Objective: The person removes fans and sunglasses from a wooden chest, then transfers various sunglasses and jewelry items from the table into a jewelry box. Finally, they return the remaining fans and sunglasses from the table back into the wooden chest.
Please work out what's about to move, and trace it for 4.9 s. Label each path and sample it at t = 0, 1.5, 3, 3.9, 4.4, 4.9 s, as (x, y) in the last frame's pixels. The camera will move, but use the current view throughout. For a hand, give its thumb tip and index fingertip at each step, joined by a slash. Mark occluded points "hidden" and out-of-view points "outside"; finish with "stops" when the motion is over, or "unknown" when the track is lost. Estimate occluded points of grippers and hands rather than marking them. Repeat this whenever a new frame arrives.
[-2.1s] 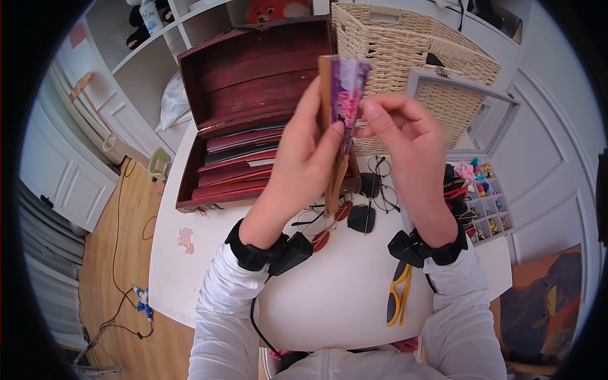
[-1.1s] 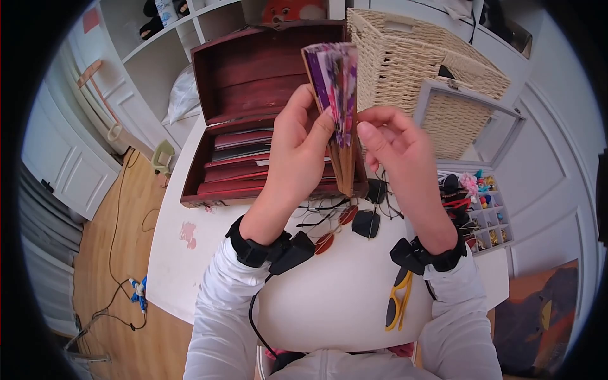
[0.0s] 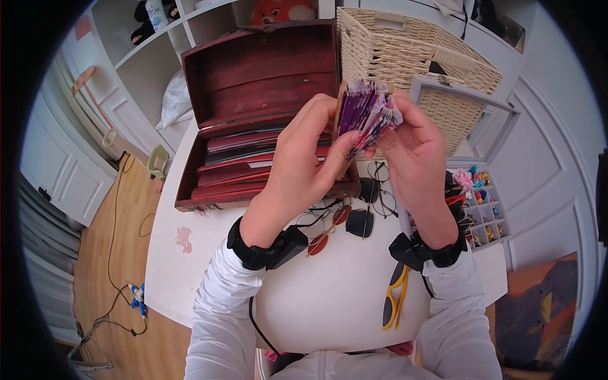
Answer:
purple floral folding fan: (359, 123) (352, 122) (358, 140) (314, 122) (312, 118) (320, 110)
left hand: (356, 138)/(350, 115) (340, 132)/(341, 90) (332, 109)/(347, 102) (257, 91)/(282, 85) (258, 91)/(275, 91) (284, 94)/(297, 94)
right hand: (373, 125)/(368, 104) (379, 116)/(372, 101) (376, 110)/(365, 96) (309, 179)/(313, 151) (312, 169)/(314, 152) (324, 152)/(323, 136)

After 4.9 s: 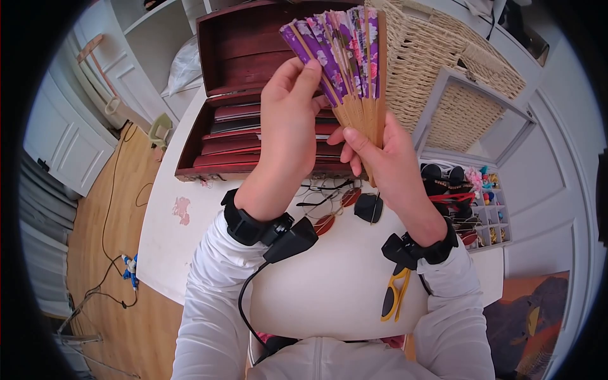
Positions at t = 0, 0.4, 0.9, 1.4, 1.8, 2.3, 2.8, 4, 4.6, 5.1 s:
purple floral folding fan: (350, 84) (349, 82) (350, 89) (380, 107) (386, 114) (392, 115) (390, 118) (398, 119) (391, 126) (390, 117)
left hand: (314, 60)/(327, 63) (316, 64)/(324, 58) (297, 62)/(312, 50) (351, 75)/(357, 71) (360, 85)/(366, 52) (374, 98)/(361, 67) (371, 97)/(357, 49) (366, 112)/(389, 58) (373, 109)/(387, 80) (366, 105)/(374, 68)
right hand: (348, 128)/(347, 112) (353, 125)/(349, 112) (365, 110)/(355, 106) (390, 100)/(380, 88) (387, 102)/(378, 87) (384, 104)/(380, 90) (378, 111)/(375, 93) (400, 98)/(388, 82) (396, 102)/(386, 89) (396, 100)/(385, 90)

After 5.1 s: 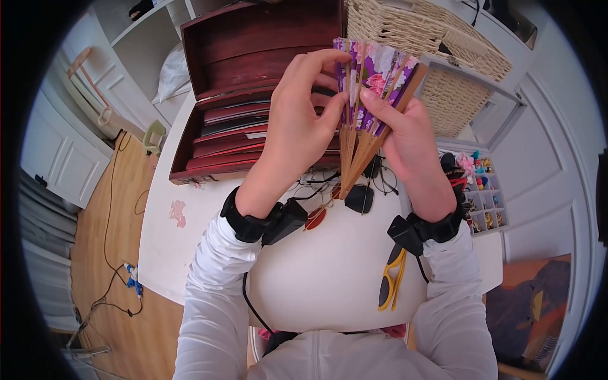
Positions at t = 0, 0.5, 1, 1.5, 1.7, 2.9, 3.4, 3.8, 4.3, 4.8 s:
purple floral folding fan: (368, 106) (372, 114) (364, 104) (367, 109) (367, 109) (353, 102) (352, 110) (341, 118) (216, 121) (231, 152)
left hand: (343, 97)/(348, 60) (349, 101)/(364, 72) (340, 94)/(346, 45) (344, 98)/(351, 45) (351, 99)/(361, 53) (342, 91)/(343, 54) (344, 94)/(341, 57) (334, 81)/(316, 53) (164, 116)/(170, 117) (195, 150)/(199, 151)
right hand: (371, 89)/(361, 80) (365, 94)/(361, 83) (378, 84)/(366, 74) (367, 90)/(360, 83) (365, 90)/(360, 84) (375, 87)/(363, 78) (367, 95)/(360, 83) (342, 110)/(343, 99) (259, 128)/(256, 121) (280, 151)/(276, 146)

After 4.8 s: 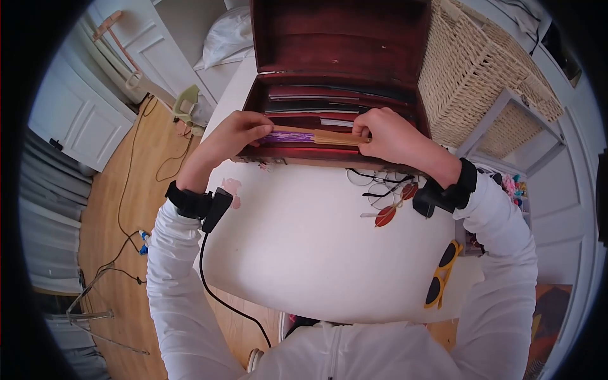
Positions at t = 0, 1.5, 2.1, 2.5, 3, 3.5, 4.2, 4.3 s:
purple floral folding fan: (312, 138) (369, 156) hidden hidden hidden hidden hidden hidden
dark square metal-framed sunglasses: (430, 191) (430, 191) (431, 195) (430, 193) (403, 103) (381, 91) (386, 98) (381, 93)
black round wire eyeglasses: (456, 181) (456, 181) (456, 181) (456, 181) (456, 181) (448, 174) (463, 134) (436, 111)
left hand: (269, 128)/(271, 130) (329, 145)/(333, 142) (372, 164)/(372, 154) (430, 210)/(446, 177) (381, 87)/(378, 82) (361, 86)/(351, 83) (364, 98)/(353, 84) (361, 100)/(352, 88)
right hand: (366, 146)/(361, 140) (422, 153)/(413, 153) (443, 199)/(434, 194) (439, 190)/(437, 188) (464, 115)/(452, 119) (444, 187)/(436, 179) (449, 126)/(449, 119) (421, 104)/(421, 99)

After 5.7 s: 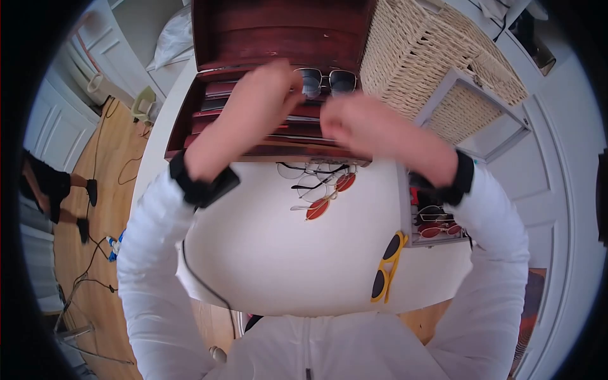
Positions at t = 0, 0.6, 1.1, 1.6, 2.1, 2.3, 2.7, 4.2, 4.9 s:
silver round wire eyeglasses: (308, 169) (312, 189) (295, 83) (326, 94) stops
round clear eyeglasses with black temple tips: (321, 180) (321, 180) (332, 198) (331, 194) (355, 171) (335, 118) (326, 108) stops
red oval sunglasses: (332, 196) (332, 196) (332, 196) (332, 196) (332, 196) (332, 196) (332, 196) (323, 126) (323, 117)
yellow sunglasses: (388, 266) (388, 266) (388, 266) (388, 266) (388, 266) (388, 266) (388, 266) (388, 266) (371, 260)
left hand: (299, 97)/(293, 90) (285, 200)/(290, 188) (257, 99)/(255, 91) (305, 96)/(304, 85) (345, 145)/(335, 135) (310, 115)/(308, 110) (300, 105)/(296, 100) (303, 126)/(301, 119) (300, 116)/(295, 104)
right hand: (333, 135)/(330, 131) (349, 199)/(340, 189) (353, 198)/(334, 188) (343, 196)/(337, 193) (356, 159)/(353, 172) (361, 117)/(358, 123) (372, 142)/(372, 131) (342, 128)/(345, 121) (391, 252)/(382, 248)

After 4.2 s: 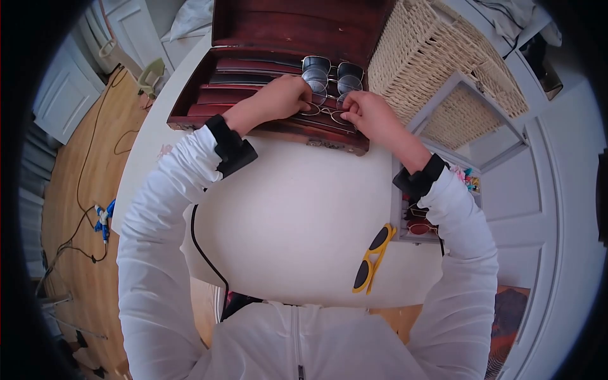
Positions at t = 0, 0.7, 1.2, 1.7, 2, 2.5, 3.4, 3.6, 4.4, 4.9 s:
yellow sunglasses: (373, 257) (358, 248) (346, 115) (327, 123) (324, 117) (324, 117) (324, 117) (324, 117) (324, 117) hidden
gray jewelry box with glass lid: (438, 199) (438, 199) (438, 199) (438, 199) (438, 199) (438, 199) (438, 199) (438, 199) (410, 195) (369, 147)
round black sunglasses: (430, 169) (430, 169) (430, 169) (430, 169) (430, 169) (430, 169) (430, 169) (430, 169) (430, 169) (321, 160)
red-framed dark sunglasses: (427, 198) (427, 198) (427, 198) (427, 198) (427, 198) (427, 198) (427, 198) (427, 198) (427, 198) (313, 201)
round dark metal-framed sunglasses: hidden (429, 223) (429, 223) (429, 223) (429, 223) (429, 223) (429, 223) (429, 223) (429, 223) (292, 212)
red-lensed gold wire sunglasses: (428, 229) (428, 229) (428, 229) (428, 229) (428, 229) (428, 229) (428, 229) (428, 229) (428, 229) (313, 238)
left hand: (307, 109)/(306, 102) (305, 99)/(302, 86) (328, 112)/(323, 111) (298, 120)/(297, 110) (266, 134)/(257, 106) (252, 139)/(242, 118) (261, 131)/(253, 107) (323, 148)/(320, 121) (396, 78)/(387, 92) outside
right hand: (344, 116)/(348, 109) (378, 242)/(370, 236) (359, 130)/(376, 109) (351, 129)/(349, 118) (364, 105)/(363, 86) outside (410, 186)/(426, 162) (500, 214)/(502, 211) (460, 235)/(460, 219) (416, 202)/(416, 178)

